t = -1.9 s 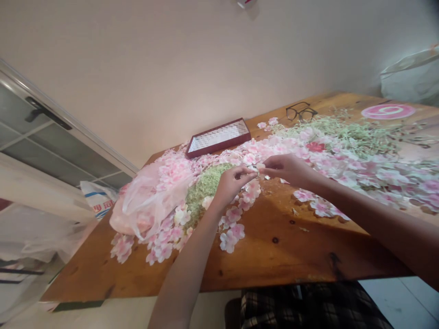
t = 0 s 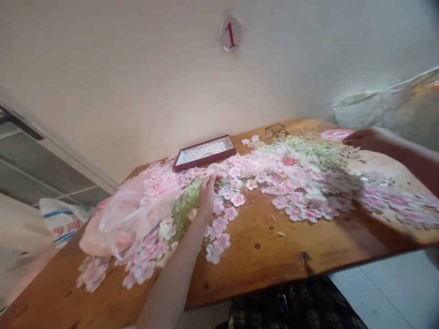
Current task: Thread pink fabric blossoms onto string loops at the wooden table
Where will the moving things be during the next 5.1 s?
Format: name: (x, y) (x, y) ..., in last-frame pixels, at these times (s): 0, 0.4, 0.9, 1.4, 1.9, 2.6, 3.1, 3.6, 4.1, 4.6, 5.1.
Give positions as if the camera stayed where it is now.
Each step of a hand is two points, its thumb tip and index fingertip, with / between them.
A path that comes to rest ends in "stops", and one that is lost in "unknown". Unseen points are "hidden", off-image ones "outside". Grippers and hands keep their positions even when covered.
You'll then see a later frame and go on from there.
thin looped green stem: hidden hidden (314, 125) (246, 220) stops
pink fabric blossom: hidden hidden hidden hidden (240, 183) (236, 183) (242, 184) (245, 183) (249, 185) (243, 184) (241, 184)
left hand: (216, 175)/(222, 178) (222, 176)/(227, 180) (224, 177)/(230, 183) (230, 194)/(232, 192) (236, 184)/(235, 184) (232, 179)/(234, 181) (233, 181)/(234, 173) (245, 184)/(250, 184) (245, 187)/(246, 187) (238, 183)/(238, 184) (232, 178)/(237, 180)
right hand: (337, 141)/(344, 143) (336, 158)/(339, 149) (326, 122)/(327, 119) (259, 183)/(257, 183) (249, 179)/(253, 181) (249, 179)/(256, 185) (250, 182)/(260, 185) (248, 182)/(258, 186) (248, 188)/(260, 191) (249, 186)/(250, 176) (248, 180)/(253, 187)

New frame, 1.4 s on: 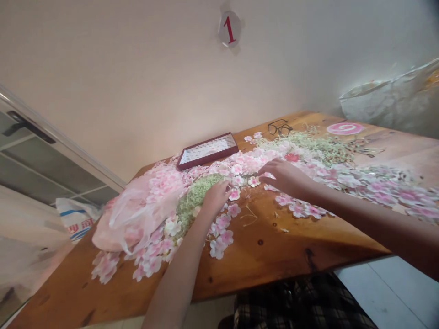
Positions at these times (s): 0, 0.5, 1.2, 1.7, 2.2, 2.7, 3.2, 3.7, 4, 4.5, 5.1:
pink fabric blossom: hidden (242, 180) (238, 180) (243, 181) (246, 180) (250, 182) (244, 181) (243, 181) (247, 180) (249, 180) (253, 183)
left hand: (232, 191)/(234, 189) (238, 181)/(236, 181) (234, 176)/(235, 178) (234, 178)/(235, 171) (246, 181)/(251, 181) (247, 183)/(247, 184) (239, 180)/(239, 181) (233, 176)/(238, 177) (239, 180)/(235, 175) (238, 183)/(237, 177) (249, 184)/(248, 182)
right hand: (260, 179)/(259, 179) (250, 176)/(254, 178) (250, 176)/(257, 181) (251, 179)/(262, 182) (250, 179)/(260, 183) (249, 185)/(262, 187) (250, 182)/(252, 173) (250, 177)/(255, 184) (252, 175)/(253, 179) (257, 175)/(257, 175) (253, 183)/(253, 183)

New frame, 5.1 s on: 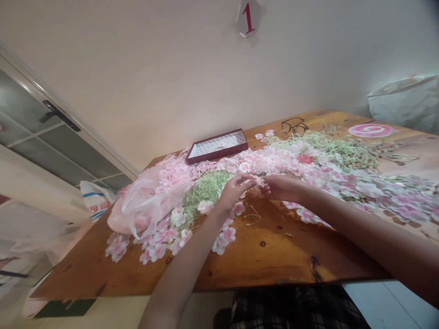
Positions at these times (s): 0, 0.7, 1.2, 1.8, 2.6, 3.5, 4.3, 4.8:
pink fabric blossom: (260, 183) (251, 178) (251, 178) (246, 180) (249, 177) (253, 175) (257, 180) (258, 178)
left hand: (256, 183)/(255, 181) (249, 179)/(249, 179) (251, 180)/(250, 179) (244, 179)/(241, 179) (249, 177)/(246, 179) (249, 178)/(249, 175) (256, 185)/(259, 183) (252, 188)/(251, 194)
right hand: (260, 182)/(261, 183) (254, 179)/(261, 186) (253, 180)/(262, 187) (251, 185)/(253, 186) (254, 175)/(255, 178) (256, 175)/(256, 182) (253, 186)/(251, 187) (259, 180)/(265, 185)

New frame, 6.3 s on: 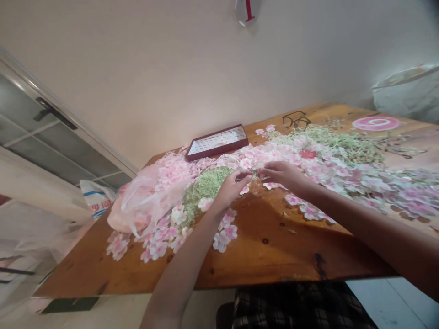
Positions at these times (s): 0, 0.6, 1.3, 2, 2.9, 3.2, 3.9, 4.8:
thin looped green stem: (255, 186) (256, 184) (254, 185) (252, 186) (261, 209) stops
pink fabric blossom: (259, 173) (256, 173) (252, 195) (251, 195) (274, 210) stops
left hand: (252, 176)/(254, 174) (253, 174)/(255, 174) (252, 173)/(255, 175) (254, 176)/(255, 178) (253, 183)/(254, 192) (239, 170)/(241, 178) (260, 182)/(255, 178) (248, 174)/(245, 174)
right hand: (258, 170)/(260, 177) (256, 170)/(260, 178) (257, 168)/(262, 176) (255, 174)/(259, 181) (271, 181)/(269, 174) (265, 172)/(273, 176) (259, 178)/(261, 185) (266, 162)/(265, 169)

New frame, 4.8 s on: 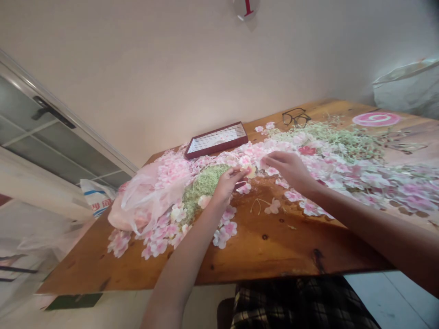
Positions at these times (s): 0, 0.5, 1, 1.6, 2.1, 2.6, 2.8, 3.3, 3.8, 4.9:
left hand: (248, 171)/(244, 172) (246, 173)/(245, 172) (248, 174)/(245, 175) (250, 172)/(253, 174) (241, 169)/(242, 172) (244, 172)/(243, 173) (246, 171)/(245, 172) (251, 174)/(248, 166) (251, 175)/(251, 174) (252, 176)/(251, 177)
right hand: (265, 159)/(264, 166) (267, 181)/(267, 183) (265, 180)/(264, 181) (257, 176)/(258, 179) (272, 166)/(269, 163) (261, 180)/(264, 184) (261, 172)/(263, 178) (256, 172)/(259, 180) stops

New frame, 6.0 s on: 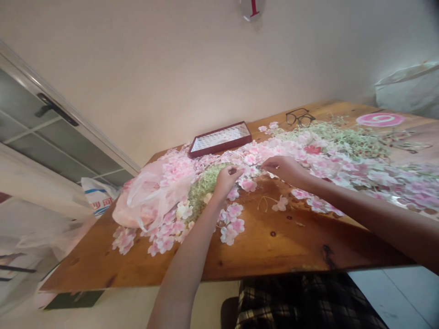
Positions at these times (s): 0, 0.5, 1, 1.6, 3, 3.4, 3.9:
pink fabric blossom: (250, 172) (246, 170) (250, 171) (254, 173) (258, 172) stops
left hand: (244, 170)/(241, 172) (242, 171)/(240, 172) (245, 172)/(243, 173) (252, 173)/(249, 174) (259, 171)/(258, 172) stops
right hand: (267, 168)/(263, 169) (260, 170)/(261, 173) (263, 170)/(263, 169) (264, 170)/(266, 169) (261, 170)/(262, 174) (265, 168)/(264, 174) (263, 170)/(263, 178)

